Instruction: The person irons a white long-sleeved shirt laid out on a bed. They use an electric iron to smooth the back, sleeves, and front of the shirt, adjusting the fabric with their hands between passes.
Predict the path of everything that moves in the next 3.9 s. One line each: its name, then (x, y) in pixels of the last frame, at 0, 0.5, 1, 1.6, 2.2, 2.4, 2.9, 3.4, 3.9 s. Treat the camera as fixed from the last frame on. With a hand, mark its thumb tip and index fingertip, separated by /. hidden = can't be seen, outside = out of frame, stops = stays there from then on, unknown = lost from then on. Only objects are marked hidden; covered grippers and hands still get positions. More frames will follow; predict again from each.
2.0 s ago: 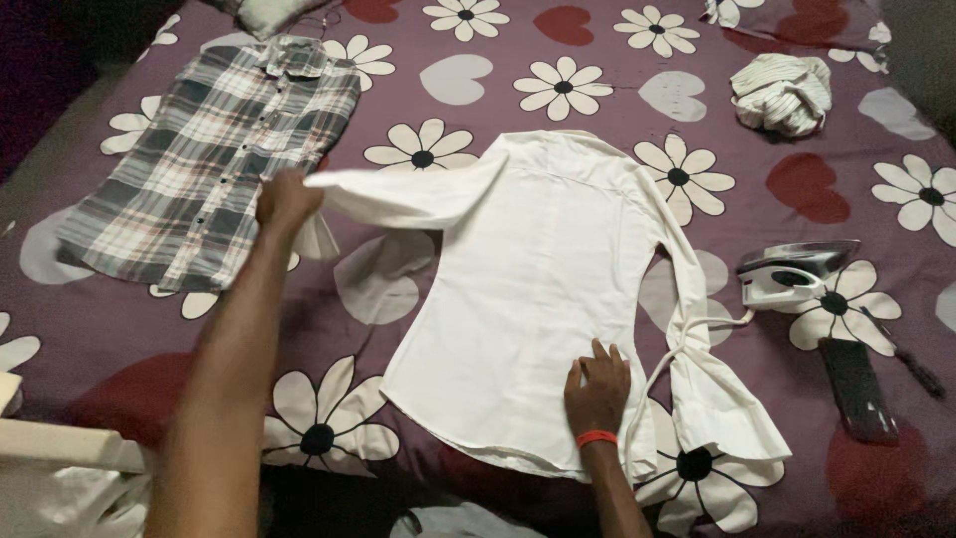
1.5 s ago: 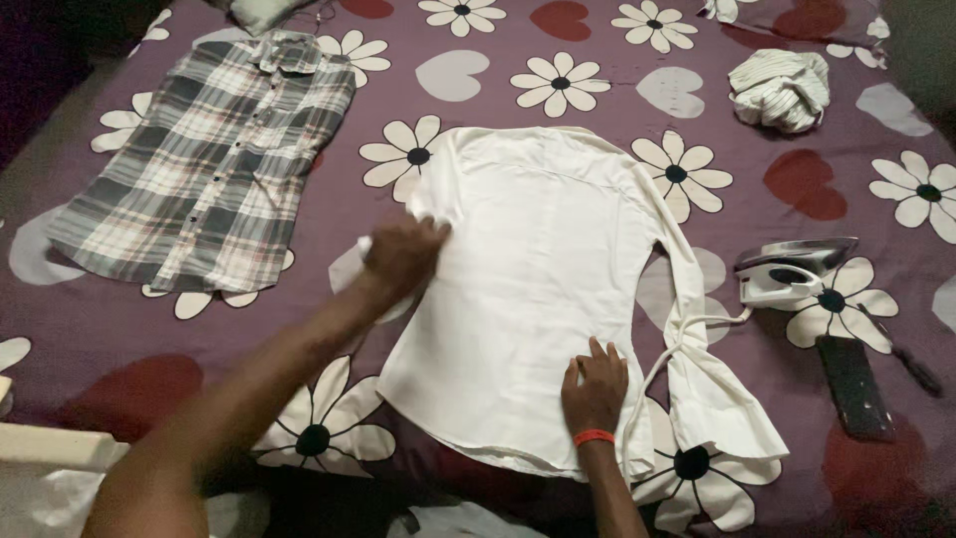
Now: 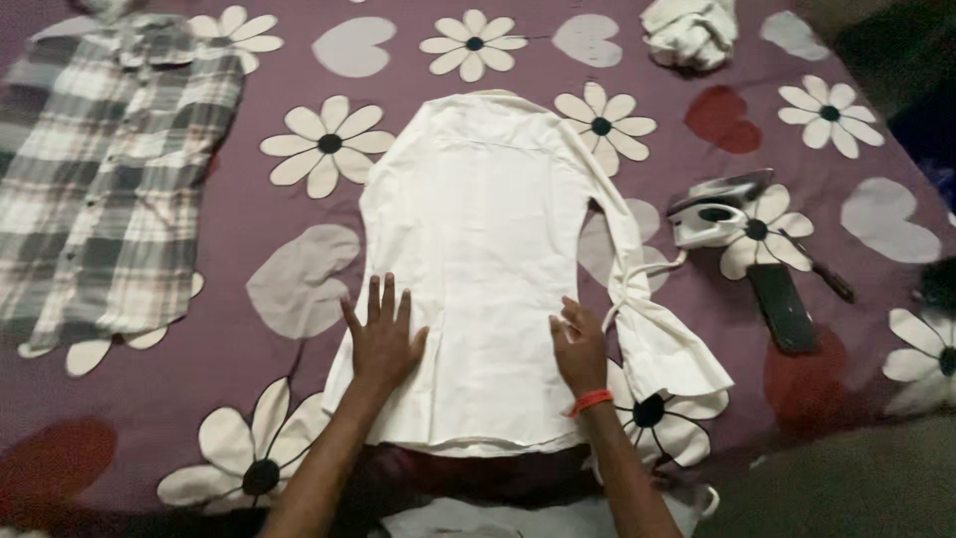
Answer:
white long-sleeved shirt: (478, 272) (478, 272) (465, 267) (471, 268) (462, 263) (454, 265) (452, 258) (453, 260) (444, 260)
left hand: (427, 329)/(410, 288) (442, 308)/(426, 267) stops
right hand: (556, 318)/(567, 302) (678, 279)/(689, 277) (590, 268)/(634, 229) (637, 321)/(644, 301) (578, 264)/(587, 230) (589, 333)/(584, 327) (577, 408)/(559, 377) (566, 361)/(593, 345) (511, 401)/(523, 378)

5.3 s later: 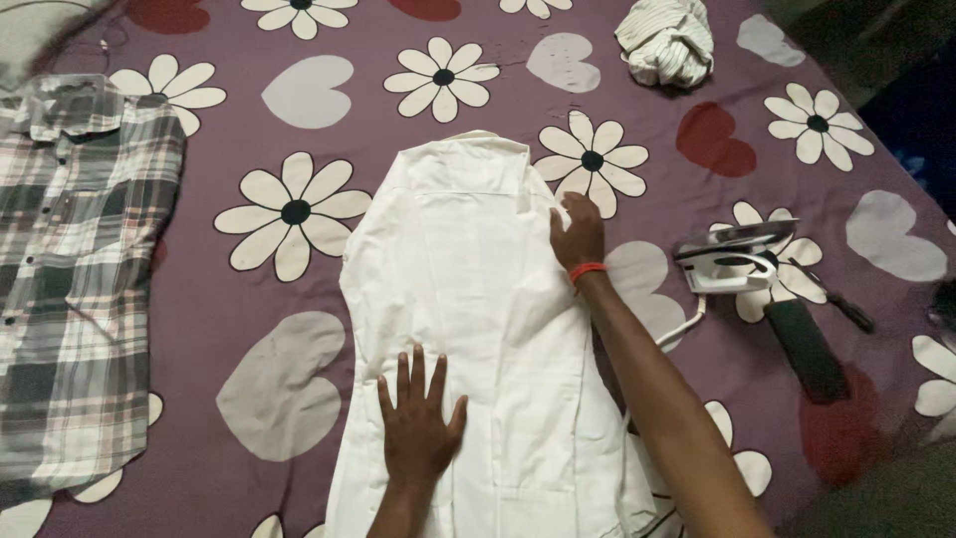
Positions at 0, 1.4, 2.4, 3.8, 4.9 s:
white and silver electric iron: (730, 259) (730, 259) (730, 259) (730, 259) (706, 238)
left hand: (464, 399)/(439, 354) (458, 395)/(435, 351) (528, 420)/(496, 398) (565, 455)/(552, 440) (619, 511)/(605, 452)
right hand: (552, 211)/(561, 202) (501, 365)/(545, 326) (616, 455)/(635, 427) (635, 446)/(650, 435) (692, 264)/(718, 260)

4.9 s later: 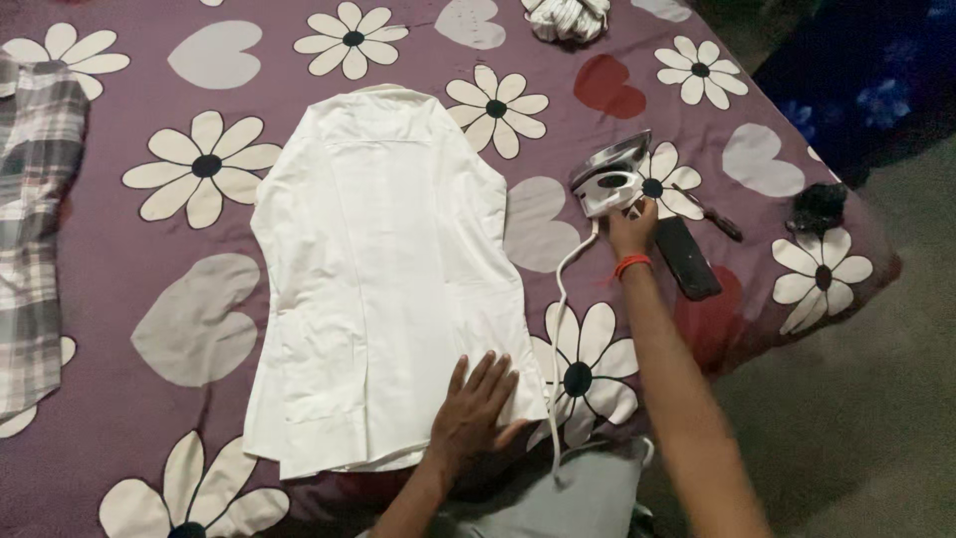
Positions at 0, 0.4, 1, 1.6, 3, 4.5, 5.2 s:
white and silver electric iron: (611, 176) (621, 184) (582, 330) (321, 455) (249, 426) (252, 425) (281, 401)
left hand: (524, 419)/(512, 370) (528, 428)/(516, 378) (360, 363)/(339, 331) (311, 404)/(279, 390) (260, 381)/(239, 361) (241, 389)/(239, 366) (243, 387)/(241, 365)
right hand: (609, 205)/(633, 200) (625, 184)/(641, 194) (641, 293)/(622, 284) (397, 411)/(379, 391) (320, 402)/(314, 416) (298, 398)/(288, 406) (325, 374)/(323, 366)

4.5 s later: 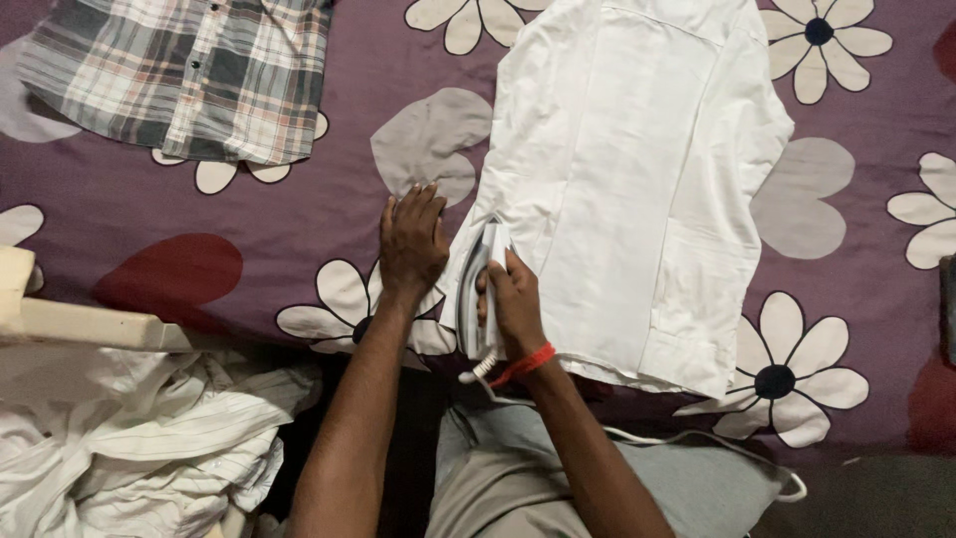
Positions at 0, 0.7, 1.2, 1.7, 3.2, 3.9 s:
white and silver electric iron: (484, 296) (505, 278) (515, 264) (486, 233) (531, 187) (476, 234)
left hand: (439, 224)/(443, 199) (441, 222)/(445, 199) (439, 223)/(443, 198) (437, 224)/(441, 200) (502, 118)/(495, 78) (493, 115)/(490, 82)
right hand: (493, 260)/(479, 263) (523, 247)/(520, 234) (528, 227)/(519, 233) (501, 189)/(494, 201) (549, 148)/(540, 167) (483, 209)/(474, 222)

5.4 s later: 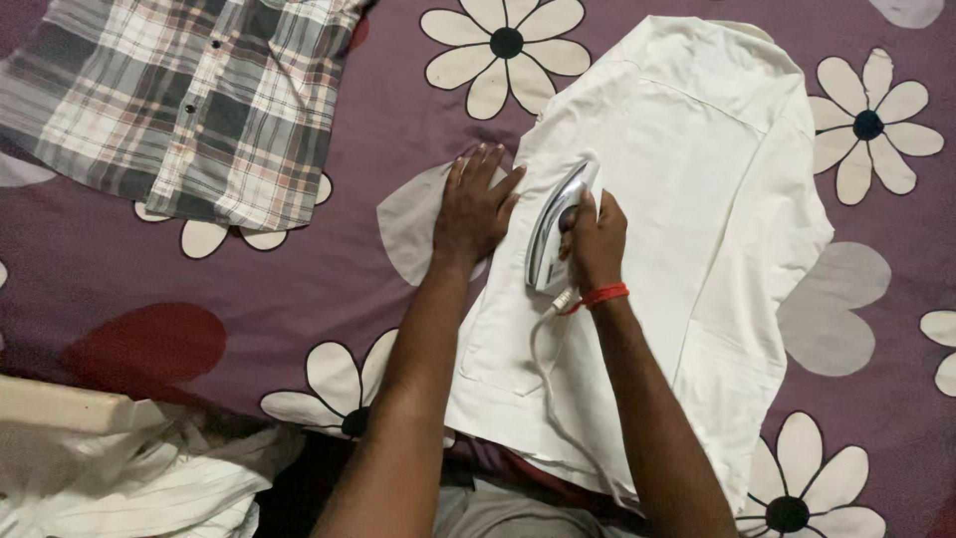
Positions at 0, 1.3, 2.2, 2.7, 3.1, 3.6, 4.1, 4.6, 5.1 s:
white and silver electric iron: (562, 227) (576, 172) (613, 84) (587, 109) (566, 112) (557, 127) (577, 121) (607, 80) (582, 96)
left hand: (516, 197)/(523, 165) (565, 130)/(570, 93) (550, 121)/(550, 77) (541, 116)/(544, 65) (526, 99)/(541, 61) (520, 98)/(536, 54) (543, 106)/(548, 83) (536, 108)/(537, 86) (537, 108)/(539, 87)
right hand: (585, 190)/(576, 208) (601, 129)/(587, 153) (635, 25)/(628, 54) (613, 50)/(603, 79) (596, 58)/(583, 87) (580, 69)/(571, 100) (602, 73)/(590, 101) (633, 20)/(622, 50) (609, 34)/(598, 66)

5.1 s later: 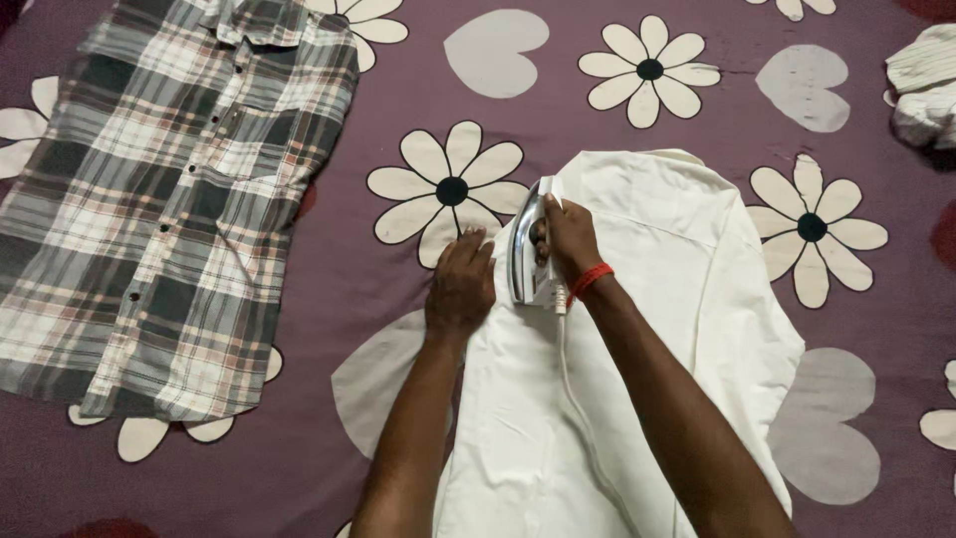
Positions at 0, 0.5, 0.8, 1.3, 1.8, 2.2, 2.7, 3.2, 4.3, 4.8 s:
white and silver electric iron: (533, 245) (516, 252) (516, 289) (548, 245) (514, 291) (508, 306) (549, 270) (542, 298) (519, 325) (516, 308)
left hand: (492, 261)/(491, 242) (486, 262)/(490, 239) (482, 265)/(491, 236) (485, 257)/(490, 234) (477, 257)/(478, 215) (480, 255)/(473, 217) (481, 255)/(482, 216) (480, 246)/(480, 212) (444, 383)/(430, 337) (444, 377)/(430, 333)
right hand: (549, 191)/(544, 218) (531, 203)/(526, 229) (530, 244)/(527, 272) (563, 193)/(557, 219) (527, 245)/(522, 269) (515, 258)/(510, 283) (568, 225)/(558, 251) (557, 246)/(552, 271) (536, 267)/(530, 294) (529, 253)/(521, 276)

